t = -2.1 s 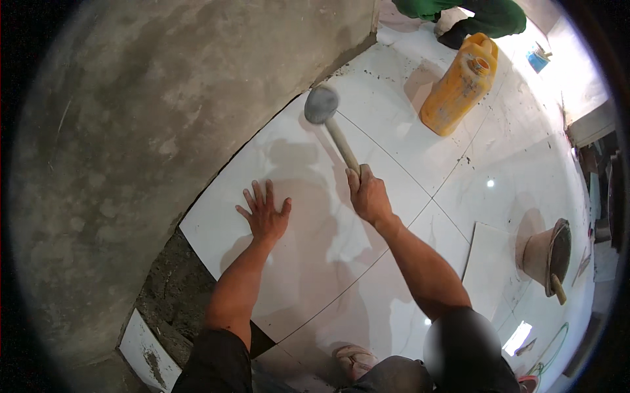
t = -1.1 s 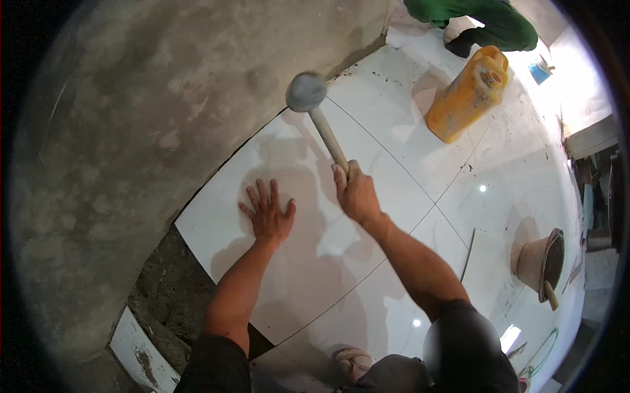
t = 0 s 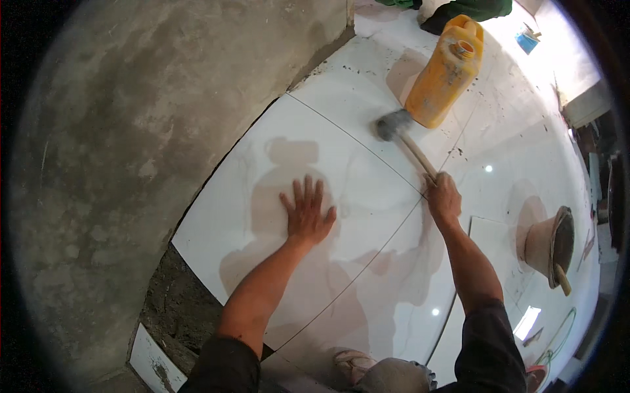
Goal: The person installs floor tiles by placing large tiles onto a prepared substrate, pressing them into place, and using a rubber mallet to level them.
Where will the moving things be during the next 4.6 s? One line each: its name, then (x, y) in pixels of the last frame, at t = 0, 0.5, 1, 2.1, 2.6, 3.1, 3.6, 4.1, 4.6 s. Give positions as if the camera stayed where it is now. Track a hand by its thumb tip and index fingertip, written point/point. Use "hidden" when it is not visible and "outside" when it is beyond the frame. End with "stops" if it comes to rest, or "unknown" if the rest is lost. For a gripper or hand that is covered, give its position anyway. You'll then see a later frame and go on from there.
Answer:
rubber mallet with wooden handle: (411, 146) (423, 155) (423, 157) (418, 156) (419, 156) (419, 155) (423, 153) (368, 200) (366, 209)
left hand: (331, 209)/(316, 181) (320, 115)/(299, 101) (322, 119)/(301, 106) (353, 161)/(337, 136) unknown
right hand: (425, 178)/(435, 178) (436, 188)/(446, 186) (435, 191)/(446, 185) (433, 188)/(442, 183) (432, 187)/(442, 184) (431, 186)/(440, 185) (434, 182)/(441, 183) (380, 251)/(391, 253) (378, 255)/(388, 259)

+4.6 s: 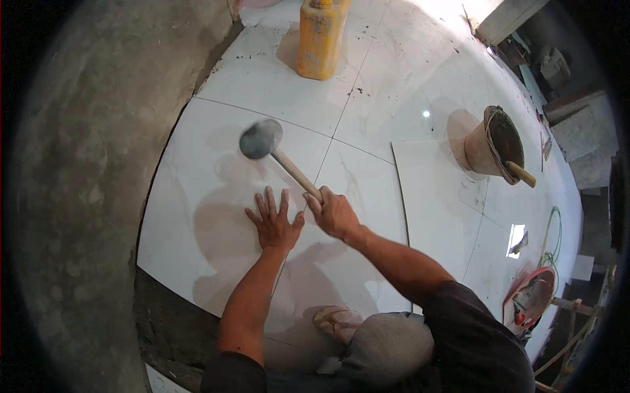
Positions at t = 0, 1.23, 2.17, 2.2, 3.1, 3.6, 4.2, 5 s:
rubber mallet with wooden handle: (285, 162) (290, 165) (363, 103) (362, 103) (363, 106) (363, 107) (362, 103) (363, 101)
right hand: (310, 199)/(324, 202) (313, 204)/(328, 205) (367, 132)/(376, 127) (366, 132)/(376, 127) (367, 136)/(379, 128) (366, 138)/(378, 127) (365, 137)/(377, 126) (367, 130)/(379, 124)

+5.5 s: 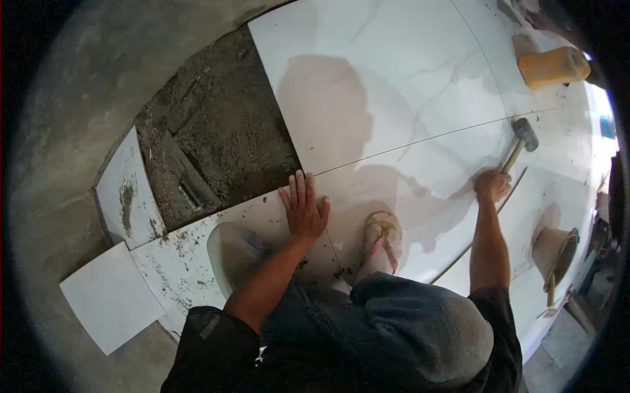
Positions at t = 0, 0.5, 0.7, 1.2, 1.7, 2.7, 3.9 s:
rubber mallet with wooden handle: (515, 154) (441, 181) (398, 166) (426, 79) (427, 105) (456, 187) (458, 215)
left hand: (325, 196)/(308, 174) (319, 164)/(306, 160) (320, 168)/(308, 169) (321, 170)/(308, 174) (323, 168)/(310, 172) (286, 94)/(281, 100) (401, 178)/(404, 147)
right hand: (495, 171)/(502, 176) (432, 209)/(430, 219) (402, 203)/(406, 213) (417, 140)/(419, 141) (443, 138)/(452, 139) (445, 207)/(436, 223) (449, 223)/(456, 225)

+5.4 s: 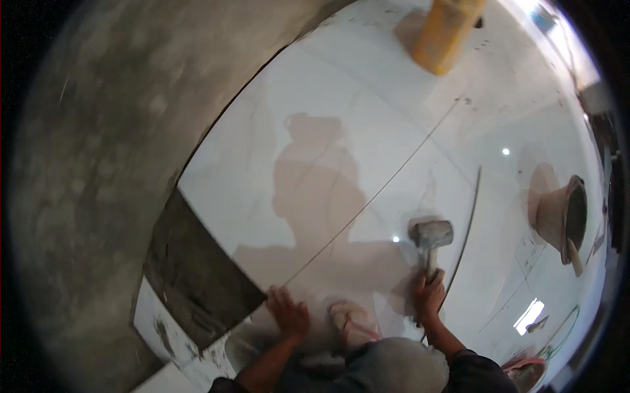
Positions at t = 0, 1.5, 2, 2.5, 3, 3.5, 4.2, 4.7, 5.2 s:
rubber mallet with wooden handle: (432, 261) (431, 263) (431, 265) (454, 226) (447, 238) (447, 238) (404, 247) (302, 279) (300, 276)
left hand: (303, 301)/(281, 287) (351, 349)/(352, 340) (341, 341)/(342, 337) (277, 300)/(261, 291) (309, 304)/(287, 288) (338, 283)/(323, 257) (302, 302)/(287, 285) (296, 300)/(276, 288) (296, 299)/(277, 286)
right hand: (423, 274)/(434, 270) (429, 258)/(440, 259) (427, 260)/(438, 262) (448, 214)/(465, 211) (305, 284)/(298, 260) (389, 229)/(400, 205) (408, 257)/(412, 259) (327, 290)/(339, 285) (320, 288)/(335, 282)

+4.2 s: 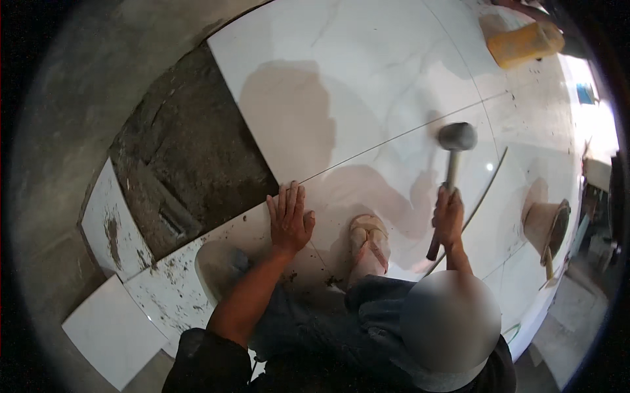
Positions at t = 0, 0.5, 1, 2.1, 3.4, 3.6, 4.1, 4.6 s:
rubber mallet with wooden handle: (452, 176) (361, 168) (363, 163) (456, 201) (486, 175) (498, 173) stops
left hand: (315, 210)/(304, 185) (307, 206)/(289, 186) (307, 205)/(289, 185) (276, 170)/(276, 172) (410, 151)/(412, 120) (439, 141)/(444, 116) (469, 111)/(479, 93) (406, 8)/outside
right hand: (444, 190)/(443, 195) (375, 192)/(383, 193) (371, 186)/(383, 187) (452, 206)/(441, 220) (480, 177)/(490, 183) (488, 148)/(507, 147) (461, 131)/(475, 127) (456, 134)/(472, 128)

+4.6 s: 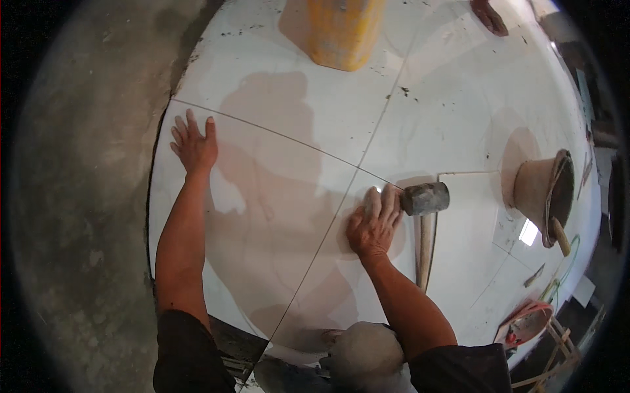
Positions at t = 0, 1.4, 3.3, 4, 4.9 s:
left hand: (214, 121)/(189, 111) (228, 104)/(200, 99) (286, 128)/(253, 106) (222, 117)/(201, 102) (231, 263)/(206, 256)
right hand: (361, 212)/(374, 189) (368, 208)/(380, 187) (364, 208)/(380, 185) (363, 210)/(379, 187) (370, 195)/(387, 174)

